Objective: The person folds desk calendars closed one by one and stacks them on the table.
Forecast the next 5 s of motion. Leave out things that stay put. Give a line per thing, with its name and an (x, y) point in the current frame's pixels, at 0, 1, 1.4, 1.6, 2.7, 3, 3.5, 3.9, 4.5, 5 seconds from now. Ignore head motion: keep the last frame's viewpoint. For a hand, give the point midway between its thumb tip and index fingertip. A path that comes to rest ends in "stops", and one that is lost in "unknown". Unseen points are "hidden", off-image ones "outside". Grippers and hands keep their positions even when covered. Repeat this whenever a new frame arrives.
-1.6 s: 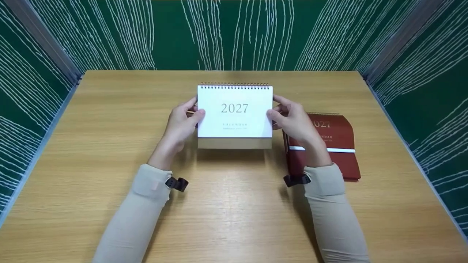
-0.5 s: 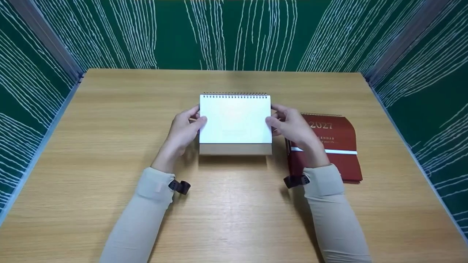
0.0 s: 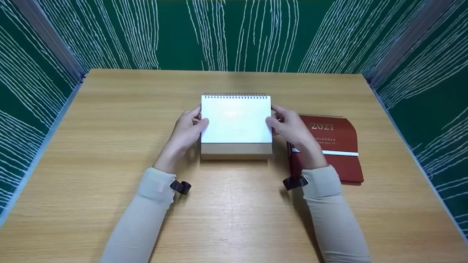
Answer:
white 2027 desk calendar: (236, 126) (235, 127) (234, 128) (234, 129) (232, 135) stops
left hand: (215, 109) (214, 111) (214, 111) (213, 112) (214, 120) (214, 121) (214, 125) (217, 127) (218, 123) (219, 111)
right hand: (277, 109) (274, 110) (272, 111) (271, 111) (267, 119) (267, 121) (267, 123) (267, 124) (267, 119) (260, 111)

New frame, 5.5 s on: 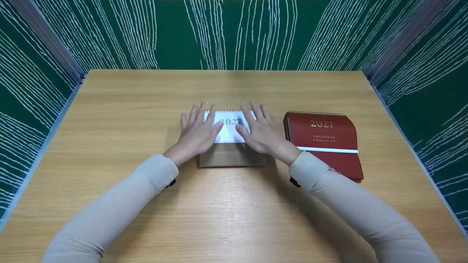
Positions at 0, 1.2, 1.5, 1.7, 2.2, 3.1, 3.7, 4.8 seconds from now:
left hand: (228, 112) (233, 124) (233, 125) (233, 125) (233, 126) (233, 127) (233, 127) (225, 122)

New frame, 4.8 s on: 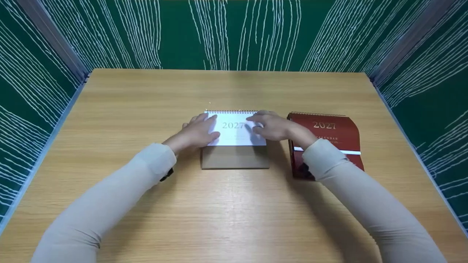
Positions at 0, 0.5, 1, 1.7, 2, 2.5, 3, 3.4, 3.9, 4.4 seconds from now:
left hand: (228, 122) (212, 111) (208, 115) (208, 121) (210, 123) (213, 123) stops
right hand: (258, 123) (277, 112) (281, 115) (281, 121) (279, 122) (277, 123) (270, 124) stops

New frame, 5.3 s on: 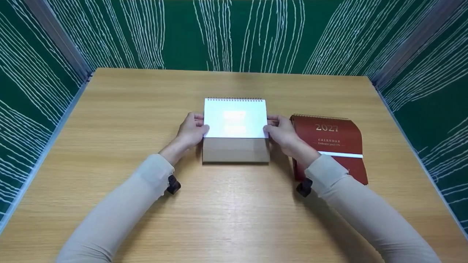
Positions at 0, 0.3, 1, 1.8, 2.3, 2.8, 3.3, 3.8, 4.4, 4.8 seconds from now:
white 2027 desk calendar: (235, 130) (236, 130) (243, 120) (287, 115) (314, 122) (327, 130) (332, 137) (332, 142) (331, 145) (330, 146)
left hand: (215, 121) (216, 118) (222, 108) (263, 101) (287, 109) (302, 116) (309, 124) (308, 128) stops
right hand: (275, 122) (276, 120) (285, 105) (330, 100) (355, 108) (366, 116) (371, 126) (370, 131) (368, 132) (366, 133)

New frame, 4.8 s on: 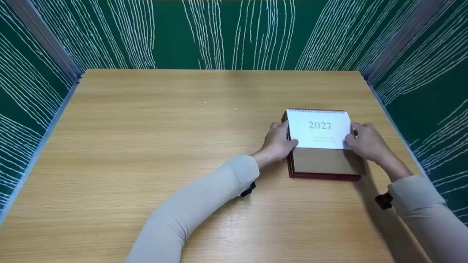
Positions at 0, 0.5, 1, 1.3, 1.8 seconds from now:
left hand: (301, 127) (301, 128) (302, 128) (296, 126) (243, 118)

